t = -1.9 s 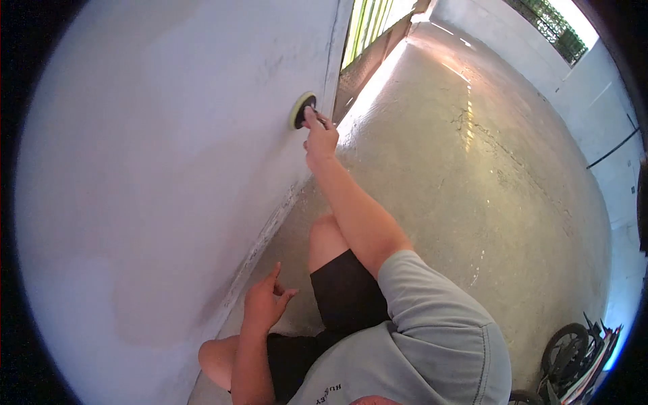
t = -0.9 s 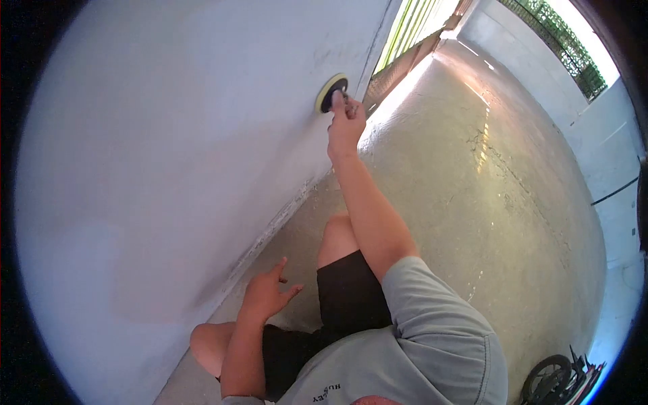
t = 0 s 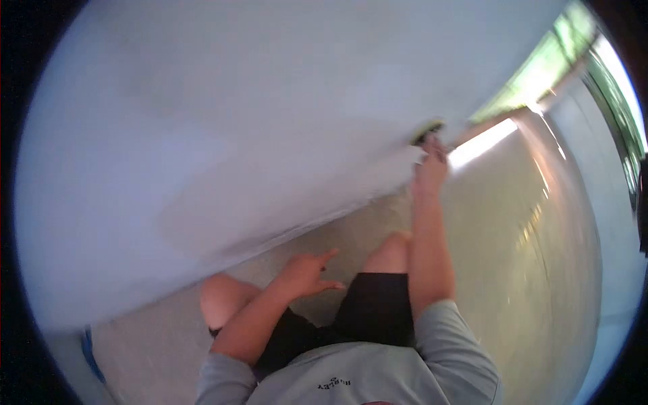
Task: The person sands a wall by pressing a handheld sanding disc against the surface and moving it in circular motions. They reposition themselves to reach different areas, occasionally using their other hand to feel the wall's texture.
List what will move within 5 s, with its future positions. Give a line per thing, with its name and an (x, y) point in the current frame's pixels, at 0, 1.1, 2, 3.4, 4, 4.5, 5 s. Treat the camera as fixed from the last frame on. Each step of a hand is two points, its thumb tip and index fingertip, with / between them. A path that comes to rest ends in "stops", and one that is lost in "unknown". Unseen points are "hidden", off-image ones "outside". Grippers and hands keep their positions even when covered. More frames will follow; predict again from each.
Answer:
black and yellow sanding disc: (428, 133) (447, 123) (431, 121) (422, 119) (433, 131) (432, 125) (425, 116)
right hand: (433, 136)/(431, 137) (448, 133)/(443, 129) (433, 128)/(439, 128) (427, 132)/(431, 130) (436, 131)/(437, 135) (436, 133)/(435, 139) (441, 130)/(443, 134)

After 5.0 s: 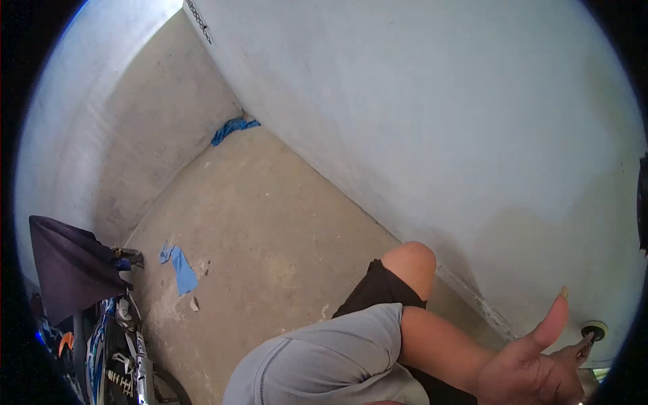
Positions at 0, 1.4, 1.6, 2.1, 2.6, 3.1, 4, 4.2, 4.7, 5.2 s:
black and yellow sanding disc: (593, 331) (596, 342) (593, 342) (598, 334) (600, 337) (594, 346) (597, 336) (594, 325) (589, 352) (593, 344)
right hand: (589, 349)/(585, 354) (589, 328)/(589, 328) (592, 319)/(594, 316) (587, 348)/(591, 342) (597, 341)/(594, 347) (593, 343)/(590, 350) (593, 337)/(592, 344) (591, 334)/(590, 339) (590, 354)/(586, 357) (591, 348)/(588, 351)

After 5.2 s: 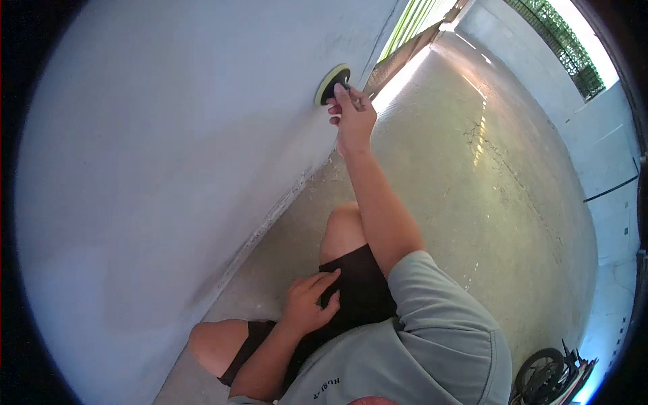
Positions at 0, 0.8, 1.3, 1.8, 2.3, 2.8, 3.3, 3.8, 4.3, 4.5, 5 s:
black and yellow sanding disc: (333, 84) (335, 85) (328, 86) (336, 99) (337, 77) (342, 109) (339, 97) (330, 113) (326, 143) (341, 130) (307, 159)
left hand: (336, 295)/(338, 273) (338, 297)/(342, 275) (340, 299)/(339, 277) (336, 296)/(329, 268) (328, 287)/(321, 258) (326, 286)/(317, 258) (320, 281)/(306, 252) (319, 284)/(305, 257) (265, 268)/(257, 255) (264, 269)/(255, 256) (251, 290)/(240, 278)
right hand: (337, 88)/(340, 91) (339, 90)/(345, 92) (331, 89)/(335, 91) (348, 92)/(343, 102) (346, 79)/(345, 83) (348, 98)/(343, 105) (349, 93)/(342, 104) (339, 105)/(332, 116) (333, 139)/(329, 150) (347, 126)/(342, 137) (311, 163)/(311, 170)

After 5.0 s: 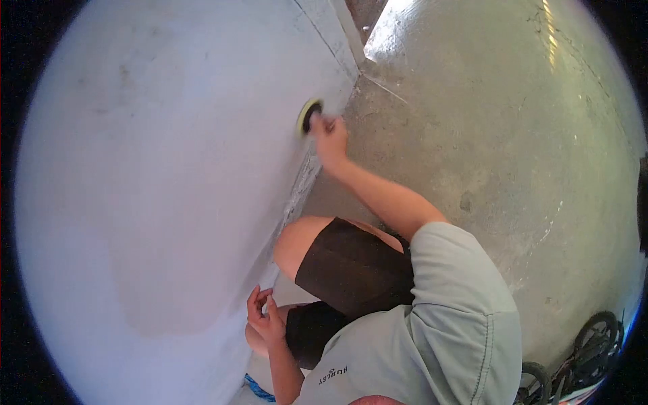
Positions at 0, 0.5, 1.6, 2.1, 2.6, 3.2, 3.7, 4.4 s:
black and yellow sanding disc: (310, 116) (302, 124) (135, 219) (121, 230) (202, 68) (171, 85) (252, 44) (215, 55)
left hand: (270, 297)/(259, 286) (249, 330)/(235, 325) (283, 282)/(279, 270) (298, 286)/(291, 271) (300, 277)/(291, 262) (305, 266)/(296, 250) stops
right hand: (315, 120)/(321, 126) (306, 130)/(315, 129) (149, 238)/(139, 210) (138, 247)/(126, 217) (195, 70)/(225, 54) (169, 98)/(191, 75) (243, 40)/(272, 35) (206, 63)/(230, 41)

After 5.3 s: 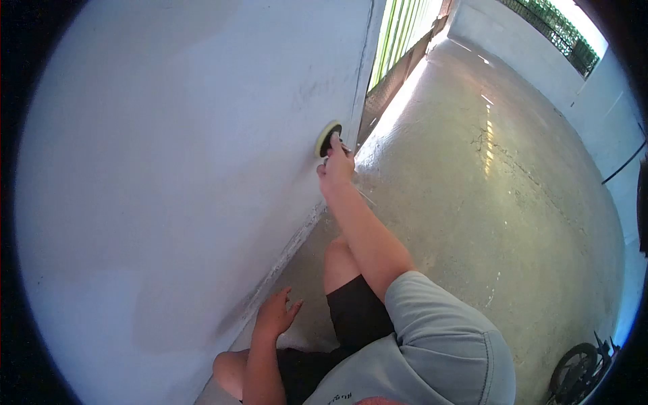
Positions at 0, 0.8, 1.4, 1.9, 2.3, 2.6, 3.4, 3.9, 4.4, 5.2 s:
black and yellow sanding disc: (329, 139) (323, 129) (325, 122) (329, 131) (332, 131) (334, 127) (332, 127) (335, 126) (330, 125) (337, 126)
right hand: (334, 129)/(336, 138) (328, 126)/(335, 133) (330, 121)/(336, 125) (335, 127)/(338, 133) (336, 124)/(338, 133) (340, 120)/(343, 127) (336, 124)/(342, 130) (340, 122)/(344, 128) (336, 122)/(341, 127) (342, 119)/(346, 130)

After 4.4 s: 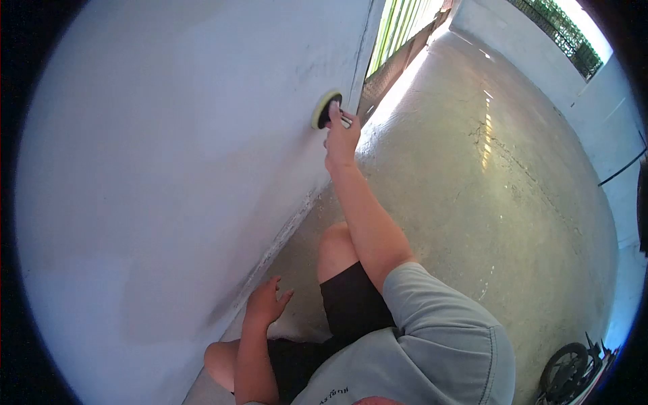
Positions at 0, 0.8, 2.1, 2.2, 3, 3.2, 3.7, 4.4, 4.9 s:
black and yellow sanding disc: (327, 109) (333, 111) (329, 108) (311, 101) (326, 107) (309, 101) (318, 103) (323, 104) (330, 107)
right hand: (333, 106)/(337, 112) (339, 104)/(343, 115) (337, 104)/(340, 109) (317, 101)/(323, 102) (329, 104)/(335, 109) (314, 106)/(324, 105) (321, 106)/(330, 105) (325, 105)/(333, 108) (334, 104)/(338, 112)

